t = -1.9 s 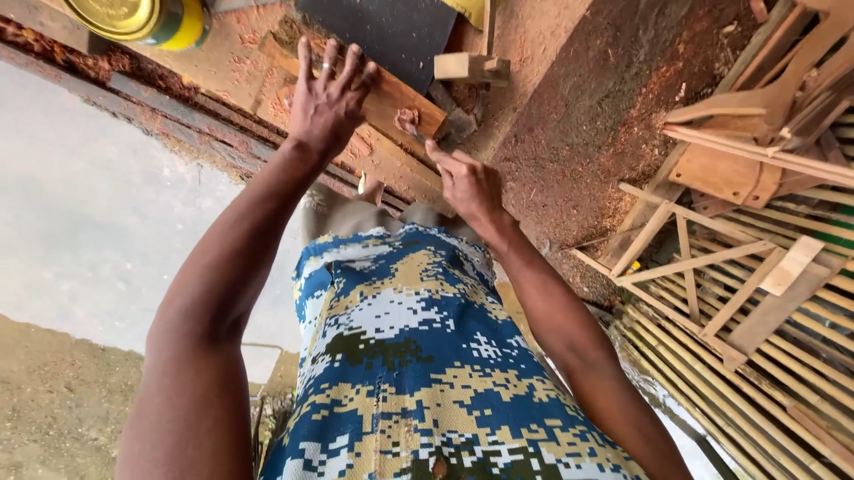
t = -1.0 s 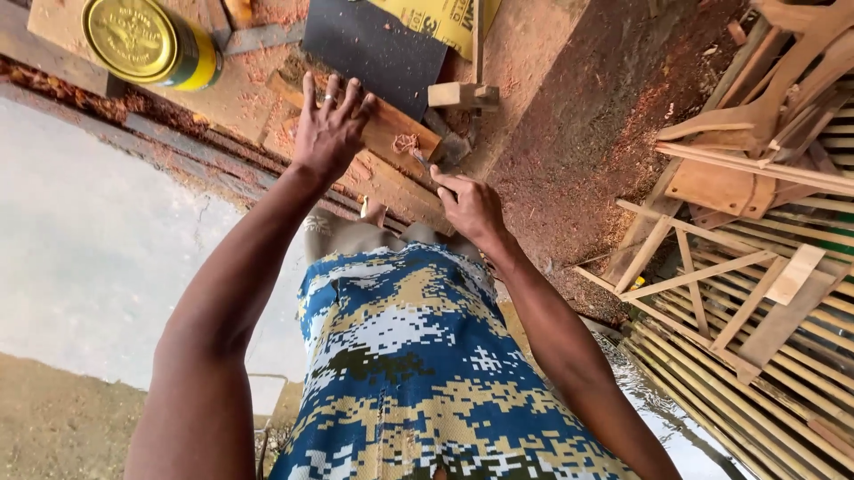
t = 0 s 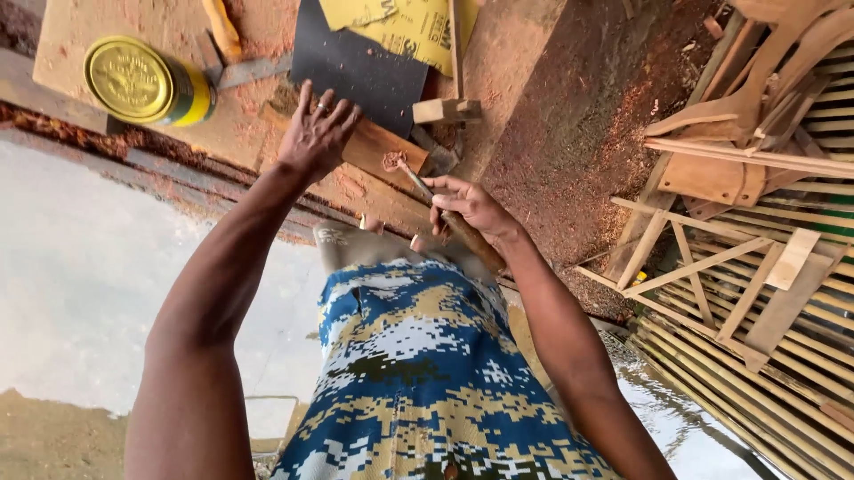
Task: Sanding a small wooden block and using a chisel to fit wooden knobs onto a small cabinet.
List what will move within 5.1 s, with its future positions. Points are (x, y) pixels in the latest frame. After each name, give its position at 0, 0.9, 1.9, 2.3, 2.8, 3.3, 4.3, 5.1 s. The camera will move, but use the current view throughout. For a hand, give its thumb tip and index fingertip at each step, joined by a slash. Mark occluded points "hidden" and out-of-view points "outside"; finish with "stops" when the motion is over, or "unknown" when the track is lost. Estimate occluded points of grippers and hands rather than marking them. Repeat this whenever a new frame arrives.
small wooden block with a dab of filler: (358, 140) (478, 172) outside outside outside outside outside hidden
wooden-handled chisel: (451, 217) (625, 159) outside outside outside outside hidden hidden
left hand: (343, 143)/(363, 106) (475, 213)/(437, 169) outside outside outside outside unknown
right hand: (436, 200)/(420, 180) (626, 158)/(615, 153) outside outside outside outside unknown

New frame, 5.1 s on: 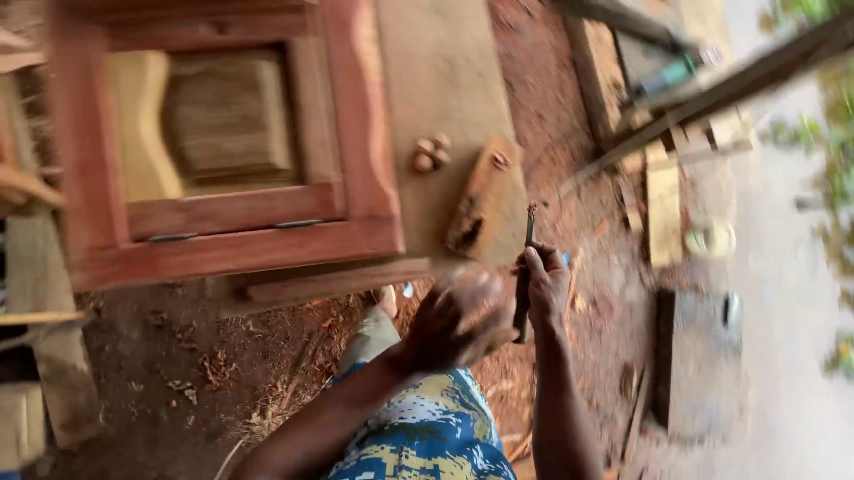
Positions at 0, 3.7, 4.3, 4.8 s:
wooden-handled chisel: (524, 273) hidden hidden (463, 200)

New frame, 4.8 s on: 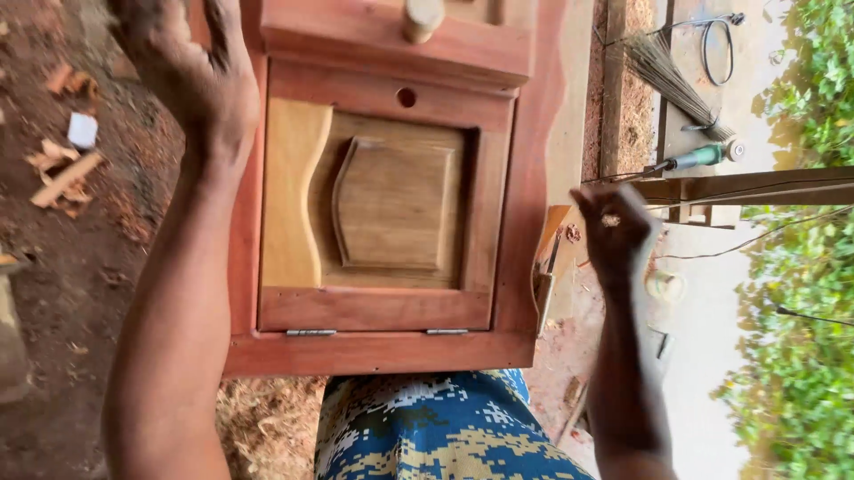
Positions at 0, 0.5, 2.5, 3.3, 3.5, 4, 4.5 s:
round pale wooden knob: (422, 17) (422, 17) (422, 17) (398, 10) (393, 26) (410, 23) (225, 153)
left hand: outside (362, 48)/outside outside (410, 2)/(379, 21) (411, 3)/(379, 22) (419, 6)/(391, 28) (245, 145)/(263, 190)
right hand: (579, 185)/(585, 201) (573, 172)/(575, 185) outside (422, 71)/outside (421, 73)/outside (431, 71)/(456, 5) (614, 131)/(666, 86)

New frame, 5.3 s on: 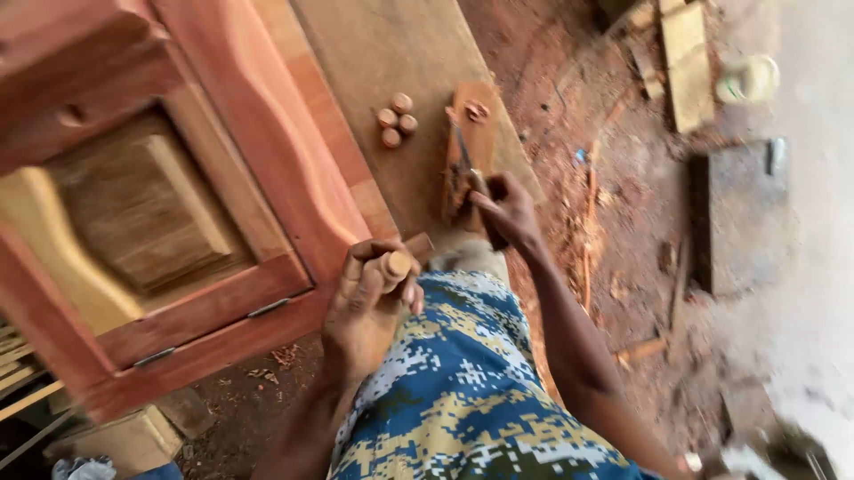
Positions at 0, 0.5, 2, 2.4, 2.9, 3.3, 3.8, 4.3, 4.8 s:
wooden-handled chisel: (478, 184) (375, 292) (257, 269) (275, 262) (252, 276) (243, 269) (245, 259) (228, 270) (214, 268)
round pale wooden knob: (388, 271) (278, 228) (203, 235) (195, 237) (193, 238) (223, 228) (231, 225) (205, 227) (202, 223)
left hand: (378, 272)/(397, 250) (246, 227)/(264, 209) (198, 261)/(190, 223) (185, 265)/(188, 226) (198, 264)/(172, 231) (208, 259)/(206, 210) (211, 250)/(213, 203) (206, 254)/(185, 222) (232, 241)/(173, 224)
right hand: (472, 201)/(486, 184) (425, 273)/(381, 239) (340, 275)/(302, 248) (370, 250)/(323, 241) (350, 276)/(308, 244) (358, 253)/(306, 247) (371, 237)/(315, 238) (359, 266)/(304, 236) (336, 271)/(286, 237)

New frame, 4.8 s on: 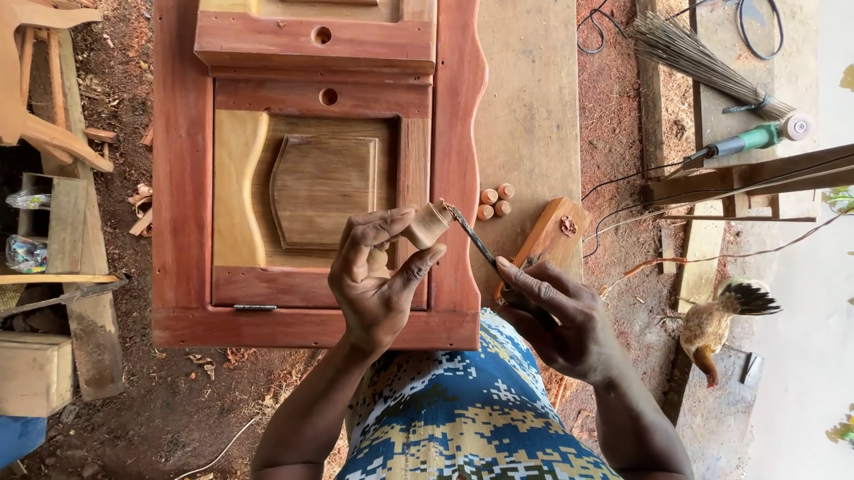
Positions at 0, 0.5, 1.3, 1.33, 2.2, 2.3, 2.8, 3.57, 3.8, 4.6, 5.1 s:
wooden-handled chisel: (510, 276) (511, 274) (518, 269) (518, 269) (514, 270) (512, 274) (522, 283) (522, 270) (519, 268) (524, 262) (523, 272)
left hand: (440, 250)/(406, 217) (438, 248)/(407, 213) (429, 245)/(406, 204) (429, 244)/(407, 204) (434, 246)/(414, 227) (432, 247)/(410, 230) (424, 252)/(403, 240) (406, 232)/(411, 241) (409, 228)/(418, 236) (432, 233)/(406, 211) (440, 240)/(409, 205)
right hand: (500, 310)/(493, 268) (504, 300)/(496, 263) (515, 294)/(502, 266) (517, 294)/(503, 267) (507, 302)/(500, 263) (505, 300)/(497, 265) (527, 300)/(508, 278) (523, 293)/(508, 267) (521, 289)/(502, 265) (538, 276)/(508, 258) (523, 288)/(509, 266)

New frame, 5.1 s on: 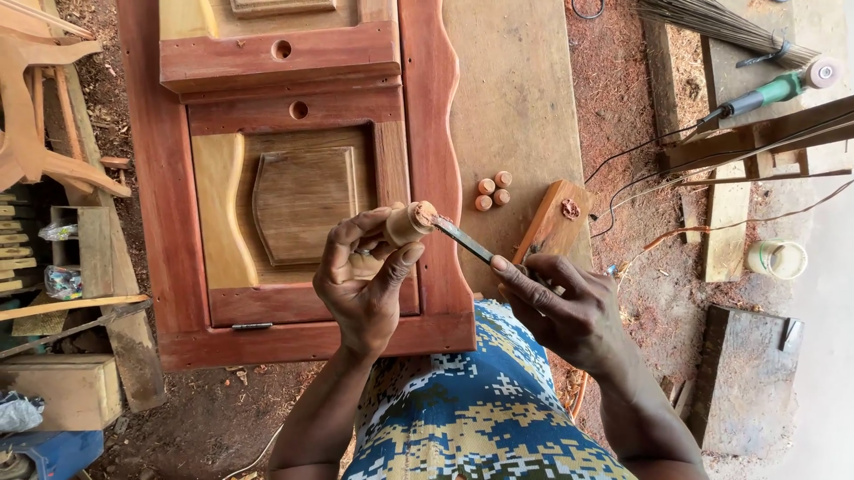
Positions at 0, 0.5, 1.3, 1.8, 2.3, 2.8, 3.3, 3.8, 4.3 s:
wooden-handled chisel: (510, 269) (509, 265) (544, 273) (516, 291) (514, 283) (511, 280) (601, 309) (555, 256) (545, 247)
round pale wooden knob: (408, 223) (413, 228) (417, 239) (415, 239) (416, 241) (416, 242) (371, 223) (260, 189) (259, 28)
left hand: (420, 246)/(385, 213) (405, 246)/(401, 206) (410, 259)/(399, 218) (415, 261)/(401, 217) (413, 265)/(400, 215) (404, 259)/(401, 214) (366, 246)/(358, 216) (268, 207)/(240, 181) (257, 12)/outside
right hand: (513, 285)/(492, 266) (519, 284)/(498, 266) (551, 294)/(538, 267) (549, 304)/(504, 269) (524, 300)/(495, 261) (514, 297)/(492, 270) (591, 302)/(626, 283) (544, 273)/(558, 246) (532, 264)/(559, 240)

